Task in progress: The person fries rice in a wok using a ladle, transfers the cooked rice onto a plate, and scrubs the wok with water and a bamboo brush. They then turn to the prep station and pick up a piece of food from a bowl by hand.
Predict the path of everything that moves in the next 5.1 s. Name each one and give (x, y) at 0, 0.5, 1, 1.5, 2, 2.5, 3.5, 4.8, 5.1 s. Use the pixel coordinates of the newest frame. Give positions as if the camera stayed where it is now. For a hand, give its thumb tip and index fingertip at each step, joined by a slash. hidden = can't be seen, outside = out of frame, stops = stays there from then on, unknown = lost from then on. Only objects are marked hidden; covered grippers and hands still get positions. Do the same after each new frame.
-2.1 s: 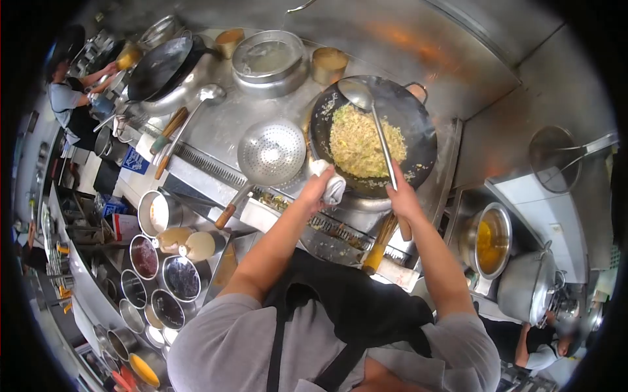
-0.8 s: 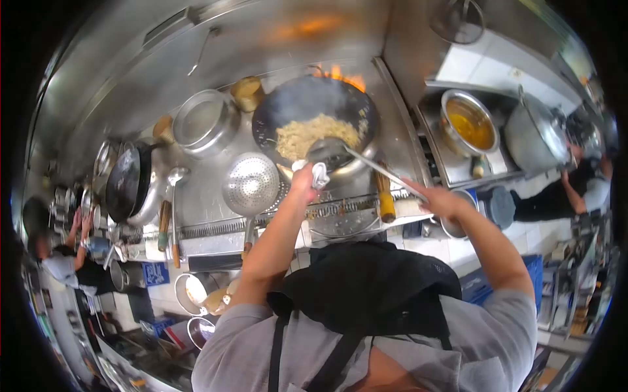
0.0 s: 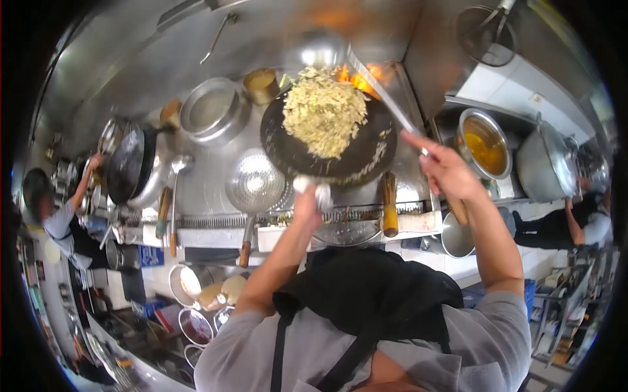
black wok with loop handles: (329, 132) (327, 117) (327, 121) (327, 139) (329, 145) (332, 145) (339, 118) (318, 131) (321, 149)
long steel ladle with wooden handle: (389, 103) (367, 136) (378, 185) (372, 153) (399, 151) (388, 151) (359, 128) (396, 184) (381, 162)
white cloth: (316, 193) (297, 221) (326, 175) (324, 208) (331, 216) (335, 214) (281, 249) (324, 187) (315, 220)
fried rice: (324, 113) (325, 126) (323, 123) (325, 128) (328, 131) (331, 124) (341, 125) (312, 156) (325, 117)
left hand: (315, 185)/(320, 185) (294, 205)/(302, 206) (324, 164)/(330, 166) (324, 199)/(328, 195) (334, 212)/(336, 209) (334, 199)/(337, 196) (294, 250)/(284, 242) (320, 180)/(324, 180) (313, 196)/(319, 194)
right hand: (419, 164)/(406, 134) (387, 160)/(381, 140) (419, 229)/(407, 198) (415, 192)/(391, 167) (440, 201)/(421, 170) (419, 184)/(403, 157) (382, 159)/(368, 145) (442, 217)/(420, 185) (423, 208)/(403, 176)

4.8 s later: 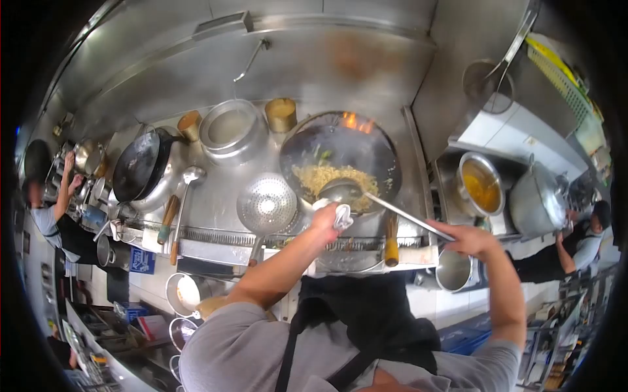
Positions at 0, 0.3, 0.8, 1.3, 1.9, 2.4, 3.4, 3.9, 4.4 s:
black wok with loop handles: (341, 163) (344, 178) (379, 143) (381, 180) (354, 162) (420, 266) outside outside (481, 389)
long steel ladle with wooden handle: (404, 215) (392, 196) (431, 149) (422, 200) (411, 214) (427, 332) outside outside outside
white cloth: (338, 215) (328, 243) (365, 223) (378, 235) (329, 244) (334, 284) outside outside (453, 365)
fried rice: (334, 184) (346, 151) (362, 127) (370, 180) (366, 144) (426, 268) outside outside outside
left hand: (334, 208)/(338, 208) (329, 221)/(334, 220) (372, 216)/(362, 204) (374, 221)/(381, 219) (337, 239)/(332, 230) (346, 280)/(347, 286) outside outside (456, 369)/(454, 370)
right hand: (443, 244)/(426, 215) (426, 237)/(410, 209) (448, 200)/(444, 168) (436, 205)/(422, 196) (417, 248)/(418, 223) (416, 359)/(422, 333) outside outside outside

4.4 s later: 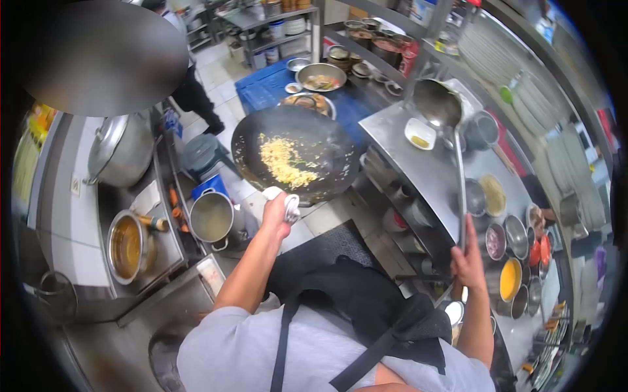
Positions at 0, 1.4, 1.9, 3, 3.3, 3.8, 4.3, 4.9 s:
black wok with loop handles: (294, 155) (324, 145) (333, 197) (301, 206) (277, 199) (242, 180) (180, 229) (201, 383)
long steel ladle with wooden handle: (461, 184) (406, 167) (370, 227) (418, 230) (497, 223) (508, 229) (369, 209) (228, 339)
white cloth: (285, 204) (309, 200) (315, 245) (284, 244) (270, 242) (253, 236) (229, 302) outside
left hand: (288, 195)/(290, 196) (314, 196)/(316, 195) (316, 232)/(322, 233) (287, 234)/(289, 236) (271, 230)/(276, 233) (247, 221)/(256, 224) (219, 287)/(231, 286) outside
right hand: (455, 252)/(468, 219) (415, 224)/(419, 187) (389, 246)/(381, 227) (439, 251)/(430, 234) (484, 237)/(498, 228) (501, 247)/(512, 232) (416, 228)/(391, 212) (266, 290)/(246, 292)

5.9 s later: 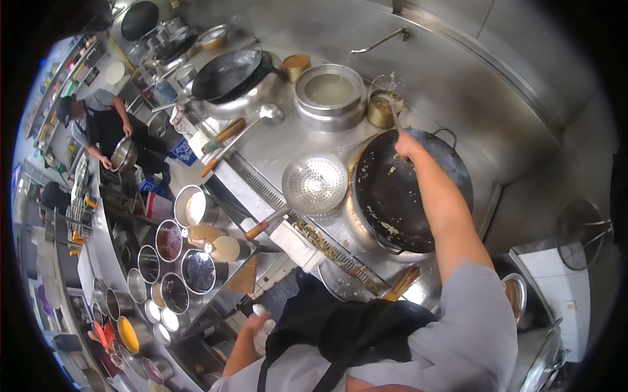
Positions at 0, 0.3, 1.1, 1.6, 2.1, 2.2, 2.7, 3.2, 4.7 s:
long steel ladle with wooden handle: (396, 120) (388, 117) (425, 130) (480, 267) (431, 215) (437, 175) (323, 97) (411, 135) (433, 297)
white cloth: (263, 325) (261, 315) (257, 284) (293, 281) (260, 306) (242, 316) (242, 303) (243, 288) (343, 200)
left hand: (269, 314)/(266, 316) (259, 327)/(255, 327) (263, 290)/(259, 292) (295, 294)/(294, 292) (269, 306)/(263, 306) (252, 317)/(250, 317) (241, 323)/(243, 319) (246, 295)/(252, 293) (345, 188)/(338, 188)
right hand: (399, 145)/(397, 136) (382, 161)/(389, 135) (424, 157)/(419, 158) (478, 324)/(486, 297) (417, 267)/(432, 242) (413, 231)/(432, 201) (314, 100)/(316, 100) (414, 166)/(408, 161) (395, 310)/(397, 306)

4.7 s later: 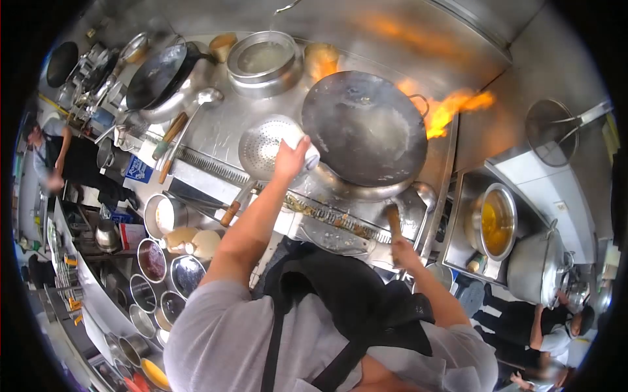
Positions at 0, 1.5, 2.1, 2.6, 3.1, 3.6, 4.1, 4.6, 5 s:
white cloth: (304, 152) (311, 143) (298, 144) (277, 158) (279, 149) (309, 144) (306, 139) stops
bamboo brush with yellow handle: (394, 228) (377, 173) (381, 170) (355, 103) (381, 130) (410, 141) (378, 133) (406, 170) (342, 133)
left hand: (303, 140)/(295, 142) (316, 142)/(297, 136) (310, 138)/(290, 135) (286, 158)/(281, 156) (287, 147)/(278, 148) (313, 141)/(298, 134) (310, 139)/(294, 132) stops
right hand: (392, 247)/(393, 243) (386, 177)/(381, 165) (390, 171)/(384, 160) (351, 123)/(357, 112) (382, 132)/(384, 125) (416, 145)/(420, 142) (383, 141)/(385, 127) (414, 174)/(415, 165) (357, 151)/(359, 139)

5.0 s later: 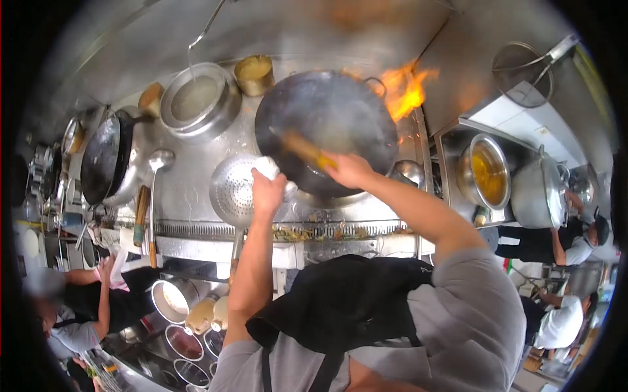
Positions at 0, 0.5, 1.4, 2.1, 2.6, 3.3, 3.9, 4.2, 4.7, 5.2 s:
black wok with loop handles: (327, 133) (328, 133) (327, 134) (326, 134) (359, 157) (332, 132) stops
white cloth: (274, 174) (273, 171) (308, 194) (279, 190) (314, 252) (331, 194) (281, 251) stops
bamboo brush with yellow handle: (309, 152) (295, 133) (379, 102) (431, 179) (417, 181) (352, 91) (298, 144) (417, 65) (442, 90) (381, 228)
left hand: (280, 176)/(257, 168) (282, 173)/(261, 168) (313, 191)/(308, 186) (298, 193)/(280, 183) (333, 256)/(311, 235) (330, 188)/(327, 187) (290, 258)/(271, 241) (354, 217)/(353, 201) (342, 204)/(342, 204) (320, 244)/(322, 225)
right hand: (332, 166)/(329, 150) (314, 152)/(313, 136) (369, 103)/(371, 100) (441, 203)/(443, 179) (426, 186)/(421, 174) (341, 110)/(346, 103) (318, 156)/(319, 144) (393, 81)/(407, 77) (436, 103)/(438, 104) (403, 243)/(394, 240)

